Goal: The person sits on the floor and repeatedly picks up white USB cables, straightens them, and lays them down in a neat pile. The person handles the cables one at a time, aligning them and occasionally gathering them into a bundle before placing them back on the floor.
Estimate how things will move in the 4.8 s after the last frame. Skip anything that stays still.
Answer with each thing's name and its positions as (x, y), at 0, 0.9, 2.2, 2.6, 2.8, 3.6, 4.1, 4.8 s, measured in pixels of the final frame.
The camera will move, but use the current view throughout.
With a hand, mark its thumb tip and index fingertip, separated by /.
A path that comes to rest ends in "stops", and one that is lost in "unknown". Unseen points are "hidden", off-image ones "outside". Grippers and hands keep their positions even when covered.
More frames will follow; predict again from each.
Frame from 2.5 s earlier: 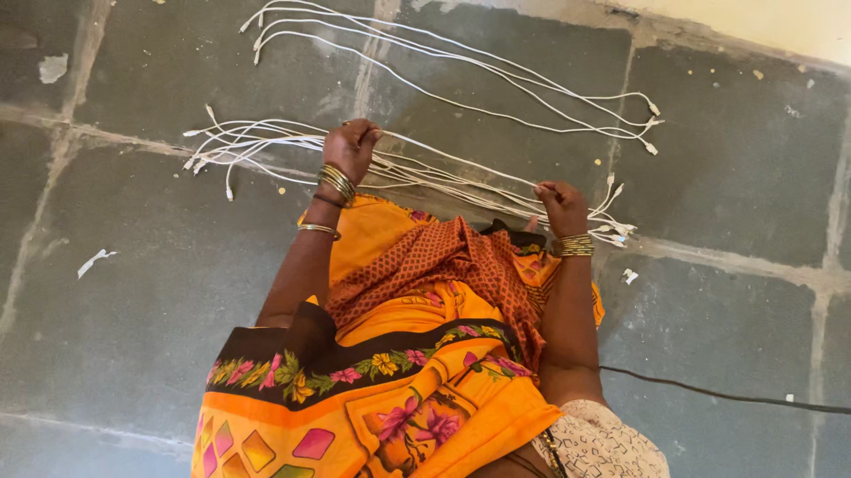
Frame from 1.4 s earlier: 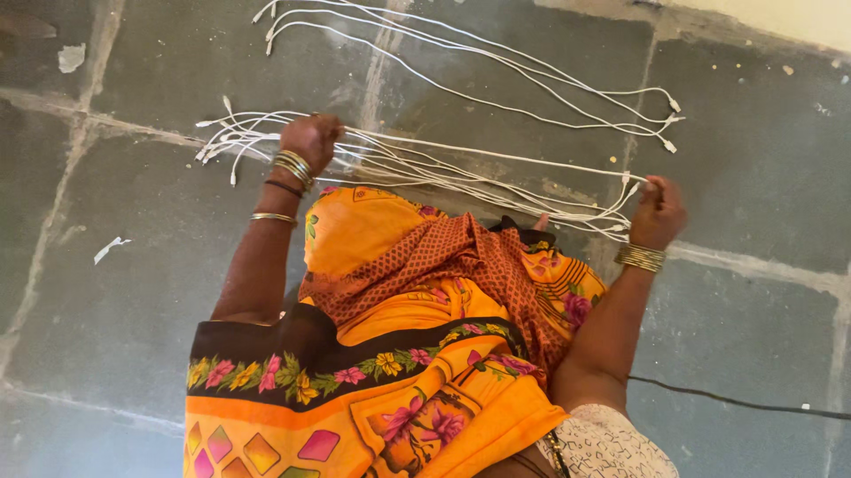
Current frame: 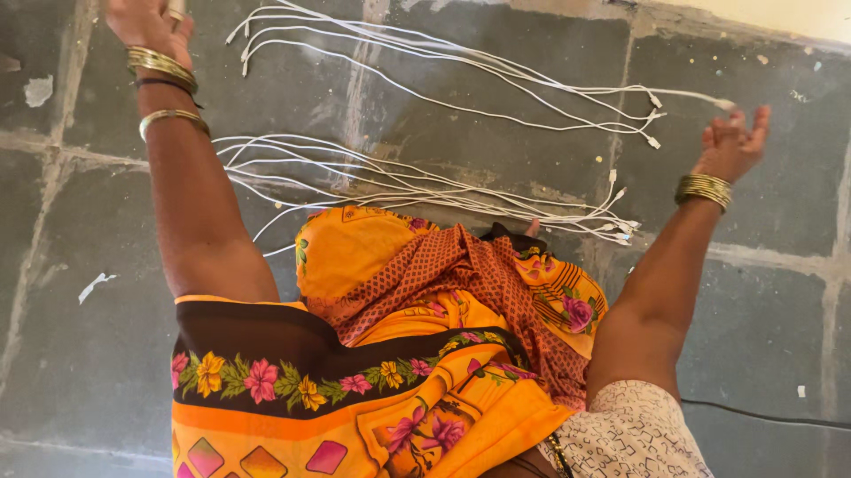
white USB cable: hidden hidden (362, 158) (350, 154) (346, 158) (358, 161) (463, 208) (466, 178)
left hand: outside (375, 160)/(377, 164) (427, 166)/(429, 169) (373, 165)/(370, 163) (413, 188)/(417, 168) (393, 164)/(395, 165) (203, 159)/(193, 165) (200, 63)/(193, 64)
right hand: (735, 118)/(770, 102) (534, 197)/(532, 194) (498, 188)/(499, 184) (505, 188)/(508, 188) (492, 194)/(489, 188) (567, 175)/(563, 171) (791, 259)/(783, 254) (742, 171)/(733, 166)

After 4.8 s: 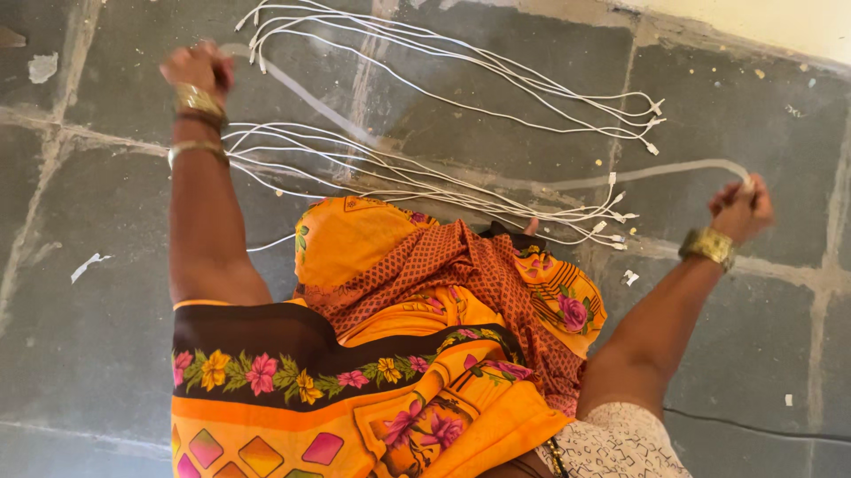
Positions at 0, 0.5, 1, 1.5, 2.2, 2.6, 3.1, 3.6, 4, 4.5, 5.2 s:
white USB cable: hidden hidden hidden (375, 143) (348, 130) (347, 148) (380, 147) (449, 173) (453, 212) (451, 48) (466, 50)
left hand: (204, 47)/(197, 48) (288, 83)/(292, 85) (389, 156)/(391, 160) (428, 179)/(434, 163) (373, 143)/(372, 144) (454, 193)/(464, 181) (382, 152)/(386, 153) (235, 128)/(232, 133) (208, 153)/(199, 161) outside (380, 152)/(384, 155)
right hand: (752, 179)/(743, 173) (599, 149)/(590, 153) (516, 196)/(516, 193) (500, 177)/(502, 176) (516, 182)/(518, 182) (476, 194)/(473, 187) (566, 166)/(566, 167) (748, 245)/(740, 238) (762, 276)/(759, 264) (722, 127)/(742, 110) (556, 193)/(558, 182)

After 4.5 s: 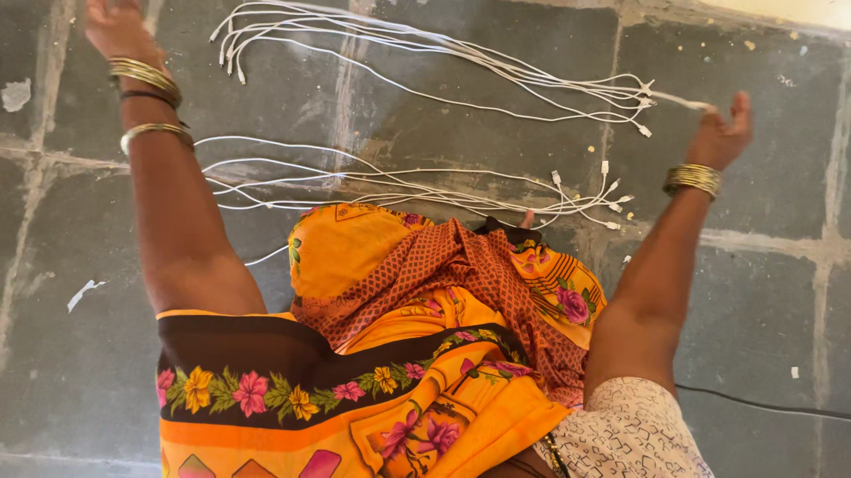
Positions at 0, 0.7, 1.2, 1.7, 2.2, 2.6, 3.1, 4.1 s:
white USB cable: (379, 173) (378, 164) (376, 168) (381, 169) (392, 174) (376, 160) (374, 166) (449, 180)
left hand: outside (368, 156)/(373, 159) (371, 159)/(375, 164) (374, 159)/(376, 160) (439, 193)/(442, 190) (403, 182)/(401, 183) (451, 207)/(449, 204) (221, 153)/(223, 157)
right hand: (712, 107)/(732, 89) (549, 185)/(551, 174) (555, 186)/(558, 179) (572, 148)/(573, 148) (465, 194)/(467, 190) (480, 188)/(481, 185) (460, 202)/(457, 197) (748, 218)/(748, 214)

